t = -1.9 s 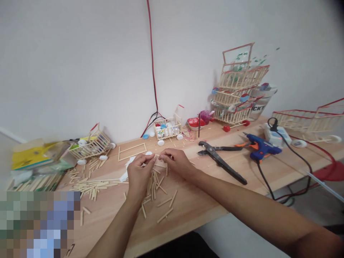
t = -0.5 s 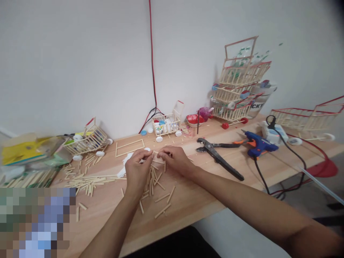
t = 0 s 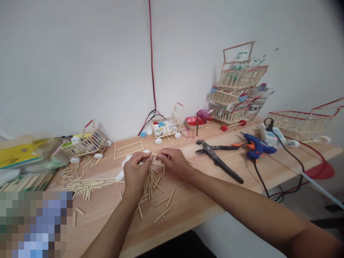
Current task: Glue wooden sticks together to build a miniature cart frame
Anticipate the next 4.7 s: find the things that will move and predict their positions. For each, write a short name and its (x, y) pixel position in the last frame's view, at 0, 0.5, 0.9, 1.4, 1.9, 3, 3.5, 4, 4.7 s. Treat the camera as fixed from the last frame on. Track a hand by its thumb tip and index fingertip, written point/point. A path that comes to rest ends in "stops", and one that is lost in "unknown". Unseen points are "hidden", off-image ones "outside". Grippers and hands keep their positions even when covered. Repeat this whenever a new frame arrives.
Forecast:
left hand: (152, 158)/(153, 155) (153, 157)/(153, 152) (152, 157)/(153, 153) (153, 157)/(151, 151) (153, 157)/(153, 154) (150, 155)/(147, 150) (151, 155)/(150, 152) stops
right hand: (159, 157)/(157, 161) (159, 157)/(157, 160) (160, 157)/(157, 161) (159, 157)/(156, 160) (159, 156)/(157, 160) (159, 155)/(156, 156) (160, 155)/(156, 158) (161, 150)/(160, 162) (158, 156)/(157, 159)

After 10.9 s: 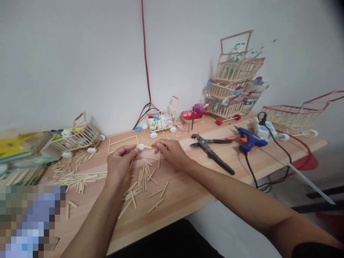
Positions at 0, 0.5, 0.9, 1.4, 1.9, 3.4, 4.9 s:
thin wooden stick: (146, 147) (132, 145) (137, 149) (147, 150) stops
short wooden stick: hidden hidden (149, 153) (148, 153) (148, 154) (148, 153) (151, 163)
left hand: (141, 148)/(137, 146) (133, 149)/(129, 145) (138, 150)/(136, 147) (143, 151)/(141, 149) (144, 152)/(141, 149) (145, 152)/(141, 150) (149, 152)/(147, 149)
right hand: (158, 144)/(153, 150) (149, 165)/(152, 163) (157, 155)/(159, 157) (150, 152)/(159, 157) (150, 154)/(158, 157) (149, 155)/(159, 157) (153, 154)/(150, 161)

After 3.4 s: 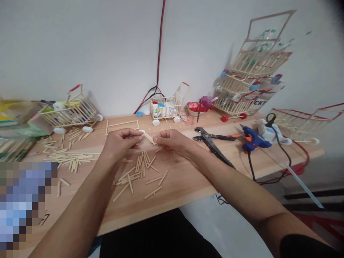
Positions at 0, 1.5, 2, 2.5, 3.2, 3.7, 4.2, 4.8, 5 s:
short wooden stick: (149, 139) (151, 150) stops
left hand: (146, 137)/(143, 135) (151, 138)/(149, 135) (151, 139)/(148, 136) (152, 140)/(149, 135) (152, 140)/(149, 135) (150, 134)/(148, 135) (151, 137)/(147, 138) (151, 135)/(148, 129) (151, 138)/(151, 131)
right hand: (152, 141)/(160, 145) (155, 140)/(151, 147) (155, 140)/(151, 147) (155, 140)/(151, 146) (155, 140)/(151, 146) (155, 140)/(152, 146) (154, 142)/(152, 148) (156, 139)/(153, 146) (157, 139)/(154, 145)

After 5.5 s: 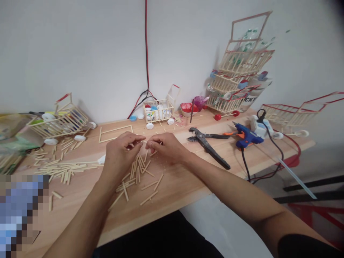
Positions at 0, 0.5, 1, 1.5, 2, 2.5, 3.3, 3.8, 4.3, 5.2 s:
short wooden stick: (146, 156) (146, 156) (146, 156) (146, 154) (146, 155) (145, 156) (145, 156) (145, 156) (146, 157) (146, 145)
left hand: (141, 143)/(146, 138) (142, 142)/(143, 131) (142, 142)/(147, 139) (143, 143)/(144, 131) (143, 142)/(144, 136) (141, 143)/(144, 140) (143, 142)/(142, 135) (143, 142)/(144, 139) (143, 142)/(144, 140) (139, 137)/(135, 133)

